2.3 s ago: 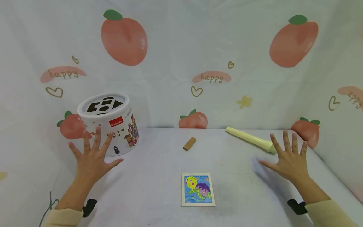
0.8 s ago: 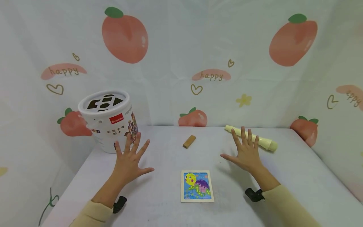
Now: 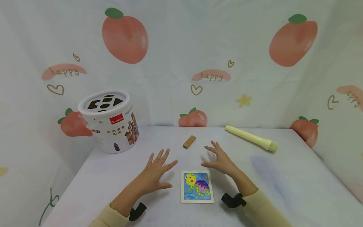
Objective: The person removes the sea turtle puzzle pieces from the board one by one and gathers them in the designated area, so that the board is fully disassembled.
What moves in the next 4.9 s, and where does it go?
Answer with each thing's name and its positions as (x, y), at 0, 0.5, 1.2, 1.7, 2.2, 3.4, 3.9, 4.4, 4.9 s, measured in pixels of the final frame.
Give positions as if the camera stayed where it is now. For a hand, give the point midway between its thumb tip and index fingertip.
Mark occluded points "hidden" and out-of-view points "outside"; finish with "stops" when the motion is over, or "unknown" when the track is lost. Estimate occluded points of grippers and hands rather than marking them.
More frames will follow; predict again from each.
blue corner puzzle piece with yellow turtle face: (188, 177) (188, 177) (188, 177) (188, 177) (188, 177) (188, 176) (193, 173) (209, 169) (217, 170)
left hand: (173, 176) (184, 191) (187, 195) stops
right hand: (202, 156) (190, 165) (186, 178) (186, 177) (184, 178) (185, 175) (192, 170) (207, 167) (216, 168)

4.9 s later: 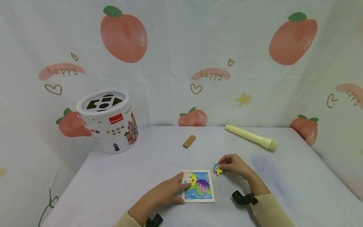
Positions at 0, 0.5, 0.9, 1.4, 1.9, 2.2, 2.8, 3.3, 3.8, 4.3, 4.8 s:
right hand: (217, 167) (217, 167) (217, 168) (218, 167) (205, 166) (197, 172) (194, 174) stops

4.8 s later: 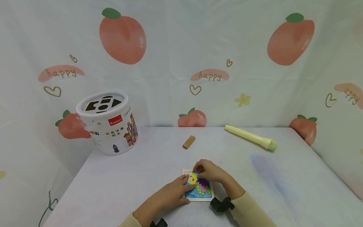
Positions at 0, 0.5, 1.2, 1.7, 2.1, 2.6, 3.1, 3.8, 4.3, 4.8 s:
blue and yellow edge puzzle piece: (195, 175) (195, 175) (195, 175) (195, 175) (198, 173) (210, 171) (221, 169) (229, 169) stops
right hand: (194, 176) (195, 175) (196, 174) (196, 173) (198, 171) (209, 168) (222, 166) (229, 167) (229, 167) (230, 171)

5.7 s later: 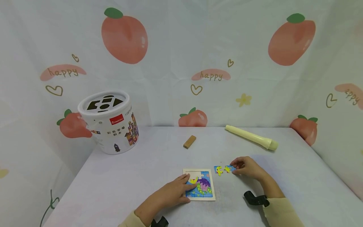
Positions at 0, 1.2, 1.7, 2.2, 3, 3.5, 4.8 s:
right hand: (230, 171) (215, 164) (204, 170) (202, 174) (201, 174) (201, 175) (201, 172)

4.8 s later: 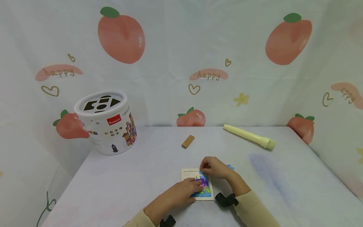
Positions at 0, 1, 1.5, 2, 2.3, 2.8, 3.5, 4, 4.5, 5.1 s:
blue corner puzzle piece with purple tab: (204, 174) (204, 174) (216, 172) (228, 167) (235, 167) (240, 167) stops
right hand: (200, 171) (202, 172) (213, 169) (226, 165) (233, 164) (238, 164) stops

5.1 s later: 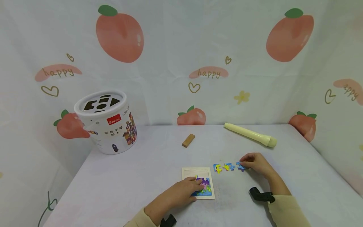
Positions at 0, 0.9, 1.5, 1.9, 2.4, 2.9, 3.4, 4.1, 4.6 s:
right hand: (240, 164) (239, 165) (239, 165) (240, 164) (232, 159) (211, 162) (191, 177) (188, 184) (189, 182)

